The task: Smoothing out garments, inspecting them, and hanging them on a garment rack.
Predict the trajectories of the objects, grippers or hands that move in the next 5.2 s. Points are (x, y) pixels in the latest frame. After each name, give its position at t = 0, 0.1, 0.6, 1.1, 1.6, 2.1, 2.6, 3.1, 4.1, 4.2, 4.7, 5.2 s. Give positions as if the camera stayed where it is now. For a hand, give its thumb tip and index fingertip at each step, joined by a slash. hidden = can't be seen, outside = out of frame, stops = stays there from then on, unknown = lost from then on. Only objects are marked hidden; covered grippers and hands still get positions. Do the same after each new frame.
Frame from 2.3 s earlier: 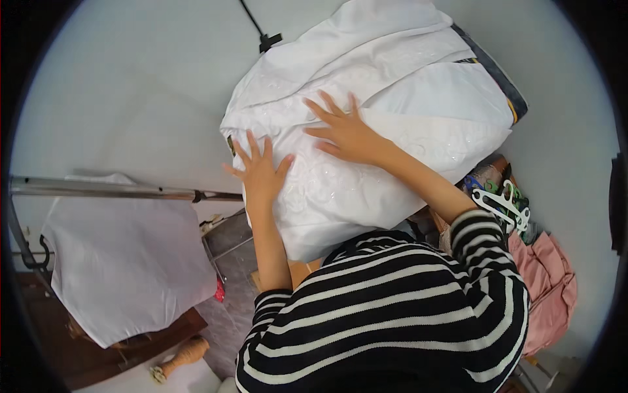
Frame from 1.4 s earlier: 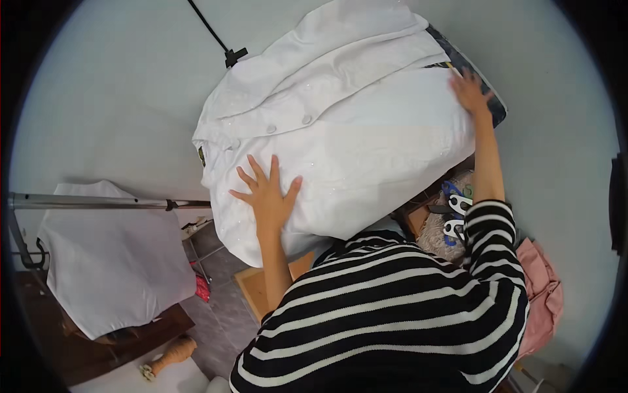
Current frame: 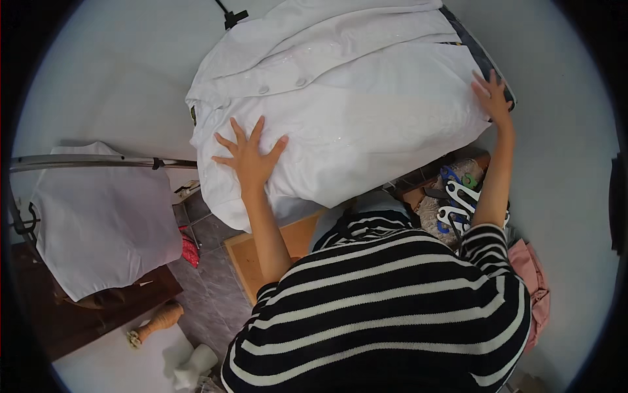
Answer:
white embroidered jacket: (339, 98) (331, 101) (335, 97) (329, 100) (337, 97) (335, 98) (330, 104) (322, 111) (313, 113) (318, 103) (327, 88) (316, 104)
left hand: (286, 141)/(261, 119) (283, 143)/(259, 121) (291, 137)/(269, 118) (274, 133)/(263, 129) (270, 134)/(263, 127) (276, 132)/(265, 125) (270, 152)/(262, 135) (328, 185)/(328, 183) (318, 125)/(318, 120) (288, 91)/(286, 85) (265, 105)/(259, 102) (284, 112)/(273, 107)
right hand: (472, 85)/(475, 75) (454, 104)/(456, 90) (450, 112)/(451, 106) (387, 30)/(384, 27) (346, 151)/(332, 127) (346, 135)/(338, 108) (449, 119)/(461, 108) (348, 196)/(347, 188) (415, 144)/(398, 124) (373, 90)/(354, 66) (369, 141)/(385, 118) (457, 127)/(447, 110)

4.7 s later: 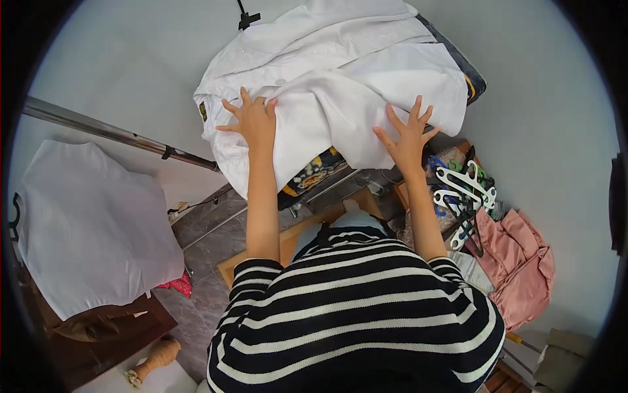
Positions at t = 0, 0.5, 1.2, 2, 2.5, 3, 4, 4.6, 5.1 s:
white embroidered jacket: (334, 84) (333, 92) (330, 81) (331, 86) (331, 85) (347, 70) (338, 84) (342, 94) (340, 96)
left hand: (273, 103)/(265, 101) (295, 106)/(284, 103) (300, 137)/(283, 119) (313, 163)/(298, 144) (300, 168)/(295, 161) (252, 96)/(245, 97) (318, 140)/(297, 123) (307, 152)/(278, 142) (313, 165)/(275, 149)
right hand: (375, 128)/(387, 108) (454, 101)/(447, 85) (342, 120)/(331, 99) (439, 89)/(439, 78) (437, 98)/(433, 85) (447, 28)/(445, 30) (374, 88)/(369, 76) (392, 116)/(392, 86) (399, 126)/(411, 99)

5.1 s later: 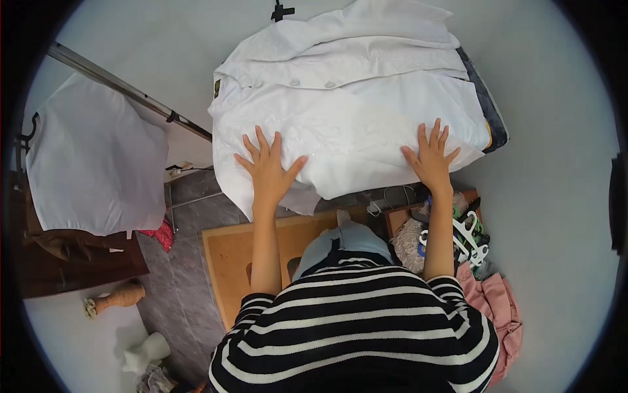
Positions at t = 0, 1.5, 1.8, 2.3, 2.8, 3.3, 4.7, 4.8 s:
white embroidered jacket: (351, 103) (367, 95) (365, 107) (367, 107) (356, 115) (347, 113) stops
left hand: (305, 160)/(276, 135) (329, 43)/(311, 25) (333, 61)/(308, 44) (335, 63)/(311, 47) (322, 58)/(300, 42) (256, 112)/(238, 105) (303, 108)/(298, 111) (304, 107)/(301, 109)
right hand: (403, 149)/(423, 127) (375, 35)/(374, 14) (417, 46)/(414, 32) (417, 68)/(412, 55) (469, 86)/(478, 82) (409, 82)/(405, 67) (311, 107)/(308, 108) (310, 107)/(309, 107)

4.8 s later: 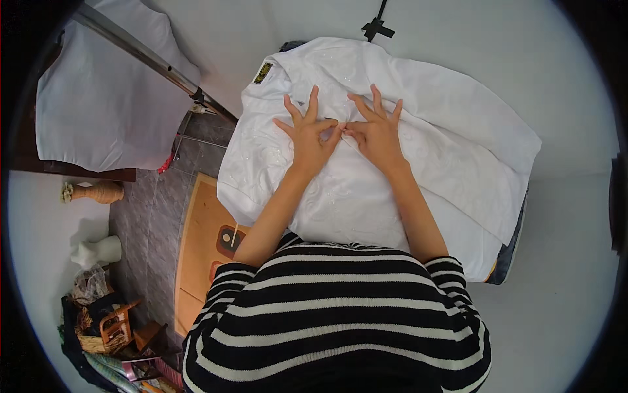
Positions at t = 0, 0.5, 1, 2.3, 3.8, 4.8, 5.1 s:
white embroidered jacket: (383, 157) (383, 159) (382, 160) (397, 154) (407, 148) (398, 156) (396, 156)
left hand: (341, 130)/(338, 129) (341, 133)/(339, 127) (358, 145)/(364, 135) (335, 107)/(349, 102) (327, 44)/(315, 24) (358, 89)/(354, 60) (311, 117)/(318, 95)
right hand: (348, 132)/(348, 131) (345, 137)/(349, 131) (392, 159)/(389, 147) (408, 148)/(406, 135) (510, 129)/(533, 133) (509, 156)/(525, 156) (398, 187)/(404, 164)

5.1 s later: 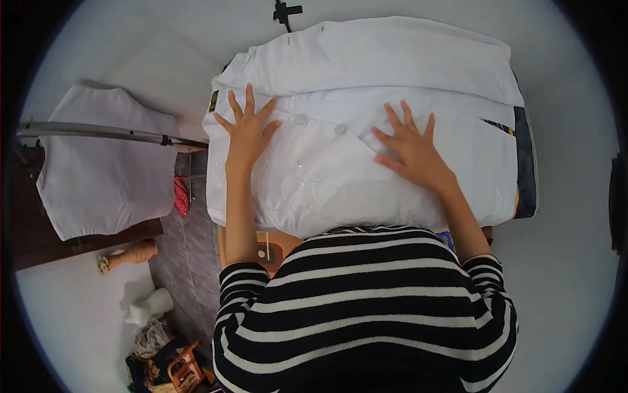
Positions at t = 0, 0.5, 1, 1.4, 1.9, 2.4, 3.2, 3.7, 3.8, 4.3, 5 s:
white embroidered jacket: (365, 128) (357, 143) (327, 163) (338, 149) (360, 126) (376, 122) (340, 156) stops
white beaded vest on a black hanger: (108, 165) (108, 165) (108, 165) (108, 165) (108, 165) (108, 165) (108, 165) (108, 165) (108, 165) (108, 165) (119, 142)
left hand: (277, 123)/(276, 101) (250, 133)/(239, 131) (233, 192)/(230, 187) (245, 168)/(244, 154) (300, 165)/(290, 136) (312, 151)/(285, 122) (305, 176)/(289, 150) (195, 236)/(174, 221) (170, 243)/(147, 233) (83, 242)/(68, 242) (80, 197)/(79, 185)
right hand: (381, 158)/(381, 132) (372, 176)/(364, 166) (341, 248)/(334, 235) (319, 217)/(320, 194) (398, 186)/(403, 160) (348, 169)/(346, 138) (360, 178)/(360, 147) (207, 236)/(179, 221) (180, 243)/(152, 233) (86, 241)/(71, 248) (82, 186)/(73, 186)

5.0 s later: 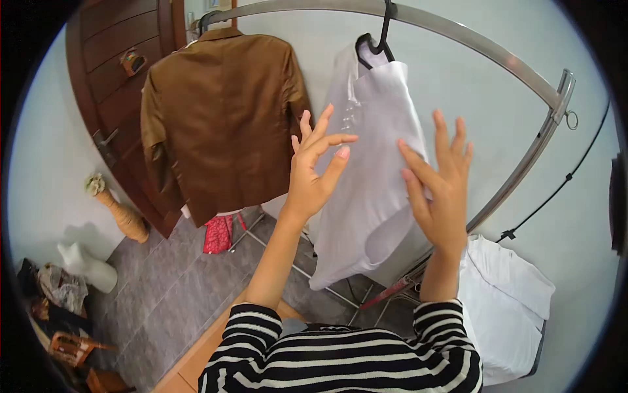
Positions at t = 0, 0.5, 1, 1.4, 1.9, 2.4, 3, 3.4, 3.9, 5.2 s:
white beaded vest on a black hanger: (368, 167) (374, 155) (386, 166) (390, 167) (399, 154) (384, 172) (480, 327) (518, 363) (547, 333) (470, 316)
left hand: (350, 154)/(358, 144) (392, 69)/(387, 48) (405, 57)/(407, 54) (417, 56)/(420, 57) (420, 64)/(417, 45) (421, 112)/(423, 102) (530, 290)/(531, 280) (556, 338)/(557, 332) (570, 319)/(571, 306) (442, 314)/(425, 317)
right hand: (412, 171)/(400, 148) (420, 89)/(425, 63) (440, 77)/(431, 56) (458, 80)/(448, 59) (466, 88)/(454, 64) (454, 141)/(452, 109) (535, 334)/(558, 313) (552, 366)/(568, 356) unknown

